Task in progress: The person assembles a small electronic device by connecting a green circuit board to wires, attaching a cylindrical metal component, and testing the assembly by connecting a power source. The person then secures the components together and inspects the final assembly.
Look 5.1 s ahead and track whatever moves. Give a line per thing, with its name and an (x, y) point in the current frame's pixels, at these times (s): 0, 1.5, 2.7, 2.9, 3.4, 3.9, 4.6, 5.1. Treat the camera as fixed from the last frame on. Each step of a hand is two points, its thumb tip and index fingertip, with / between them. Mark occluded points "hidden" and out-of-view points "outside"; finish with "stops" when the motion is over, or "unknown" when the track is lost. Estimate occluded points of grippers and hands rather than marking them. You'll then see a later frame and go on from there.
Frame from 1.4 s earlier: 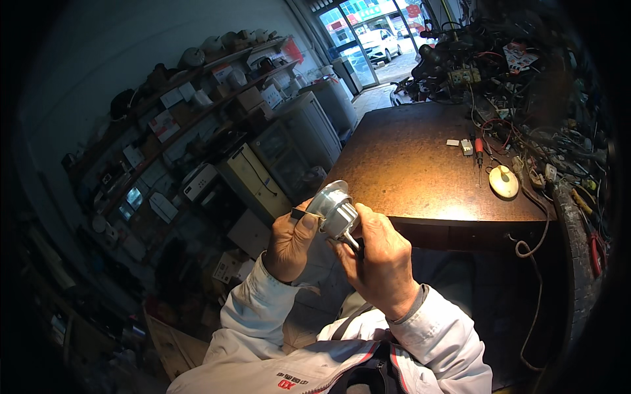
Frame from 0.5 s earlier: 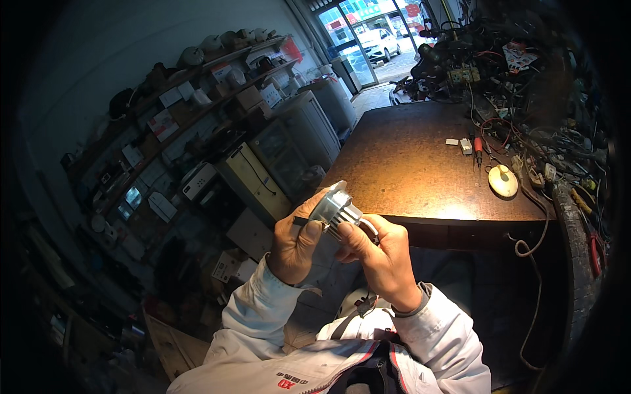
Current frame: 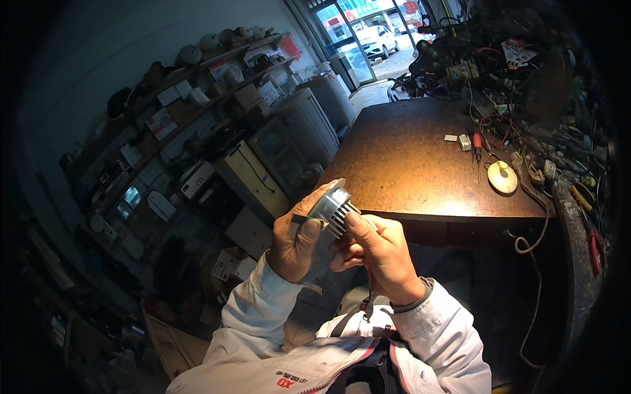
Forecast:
silver LED downlight with finned heat sink: (334, 208) (331, 216) (324, 219) (325, 221) stops
left hand: (314, 219)/(329, 187) (299, 234)/(321, 198) (326, 240)/(329, 197) (325, 242)/(322, 191) (320, 247)/(322, 189) (319, 244)/(321, 189) (313, 231)/(327, 193) (315, 226)/(332, 202)
right hand: (352, 214)/(334, 234) (325, 243)/(343, 212) (342, 244)/(347, 220) (336, 251)/(353, 212) (333, 249)/(337, 213) (334, 243)/(336, 214) (327, 242)/(337, 211) (329, 243)/(338, 211)

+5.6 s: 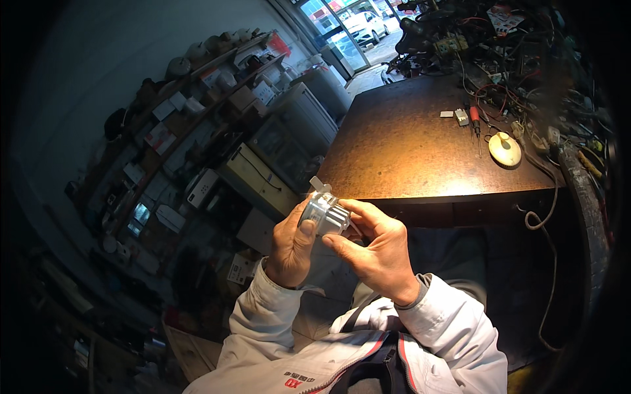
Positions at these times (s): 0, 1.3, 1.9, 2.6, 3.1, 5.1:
left hand: (308, 220)/(319, 194) (305, 212)/(327, 197) (309, 223)/(329, 197) (314, 247)/(319, 184) (306, 225)/(321, 178) (292, 214)/(323, 178)
right hand: (326, 238)/(335, 204) (327, 240)/(343, 203) (339, 235)/(349, 203) (330, 236)/(335, 217) (328, 238)/(344, 211) (332, 245)/(346, 207)

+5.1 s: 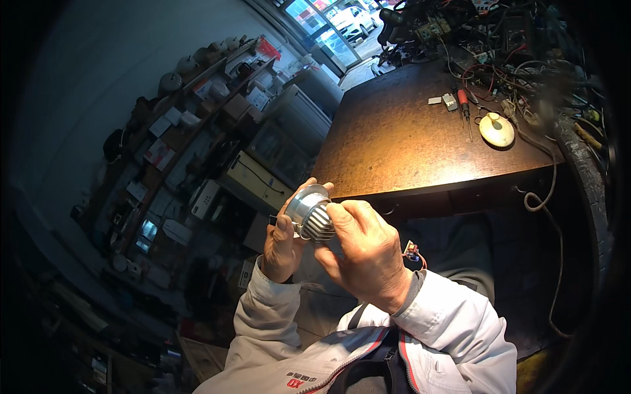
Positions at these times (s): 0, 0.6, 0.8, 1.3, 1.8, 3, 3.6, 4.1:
silver LED downlight with finned heat sink: (312, 213) (313, 212) (317, 215) (356, 233) (358, 243) (321, 227) stops
left hand: (277, 217)/(310, 179) (282, 215)/(314, 181) (307, 233)/(308, 183) (372, 250)/(320, 197) (379, 261)/(333, 218) (295, 236)/(312, 200) (302, 238)/(319, 203) (323, 257)/(309, 195)
right hand: (322, 245)/(330, 206) (324, 243)/(327, 202) (329, 247)/(331, 202) (352, 255)/(365, 208) (352, 263)/(370, 221) (329, 256)/(336, 222) (332, 254)/(337, 222) (333, 253)/(339, 222)

